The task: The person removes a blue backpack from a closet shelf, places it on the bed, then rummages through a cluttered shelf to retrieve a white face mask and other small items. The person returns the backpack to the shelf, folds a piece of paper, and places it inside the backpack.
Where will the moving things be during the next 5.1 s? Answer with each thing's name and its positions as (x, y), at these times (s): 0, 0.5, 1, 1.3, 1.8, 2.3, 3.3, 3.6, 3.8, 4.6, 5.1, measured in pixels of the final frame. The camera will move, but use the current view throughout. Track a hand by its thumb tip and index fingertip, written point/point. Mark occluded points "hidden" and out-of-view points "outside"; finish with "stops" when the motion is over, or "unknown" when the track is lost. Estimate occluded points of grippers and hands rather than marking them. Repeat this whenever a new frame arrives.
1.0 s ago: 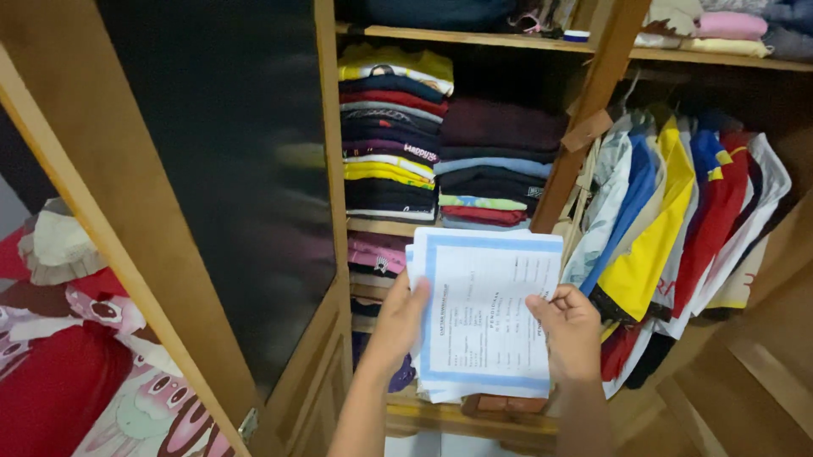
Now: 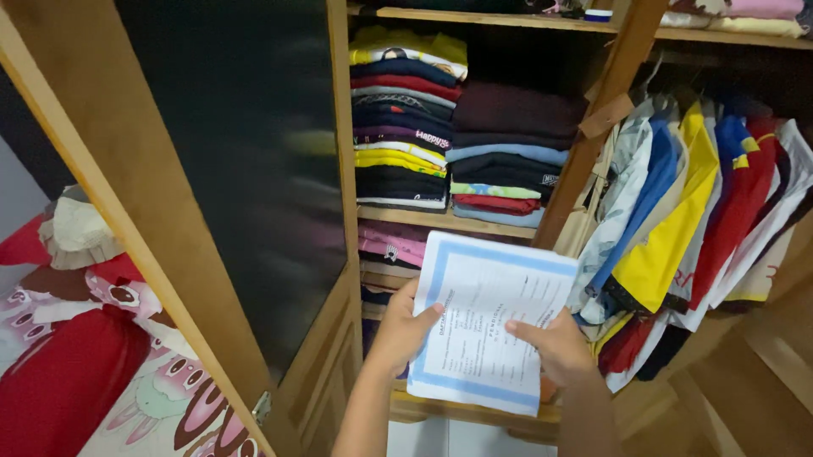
white paper with blue border: (492, 322) (465, 332) (453, 368) (460, 327) (476, 337) (474, 336) (554, 317) (579, 284) (568, 233) outside outside
left hand: (443, 306)/(446, 288) (417, 311)/(412, 316) (439, 348)/(441, 316) (448, 314)/(450, 306) (438, 329)/(441, 324) (436, 311)/(449, 306) (541, 305)/(548, 301) (560, 288)/(577, 291) (545, 233)/(560, 212) outside outside
right hand: (511, 328)/(513, 292) (567, 289)/(517, 284) (482, 341)/(482, 320) (479, 327)/(491, 282) (495, 331)/(492, 320) (484, 324)/(480, 303) (559, 293)/(556, 288) (588, 269)/(562, 268) (584, 226)/(562, 228) outside outside

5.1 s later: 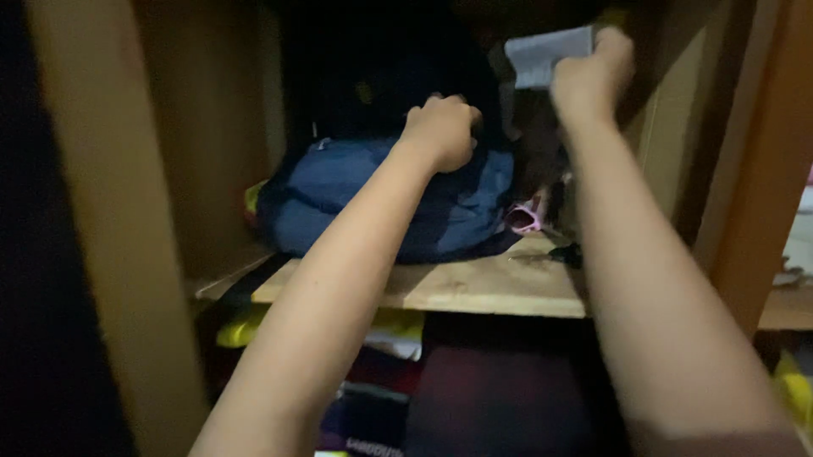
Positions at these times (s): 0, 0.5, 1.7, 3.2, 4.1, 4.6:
white paper with blue border: (549, 57) (521, 92) (489, 87) hidden hidden hidden
blue backpack: (384, 197) (376, 199) (391, 201) (390, 214) (383, 200) (390, 187)
left hand: (470, 145)/(474, 129) (472, 152)/(470, 135) (483, 125)/(492, 111) (479, 112)/(476, 109) (481, 143)/(480, 117) (515, 221)/(506, 168)
right hand: (576, 58)/(583, 42) (529, 95)/(533, 83) (486, 99)/(480, 95) (479, 101)/(473, 104) (492, 149)/(515, 129) (531, 249)/(569, 188)

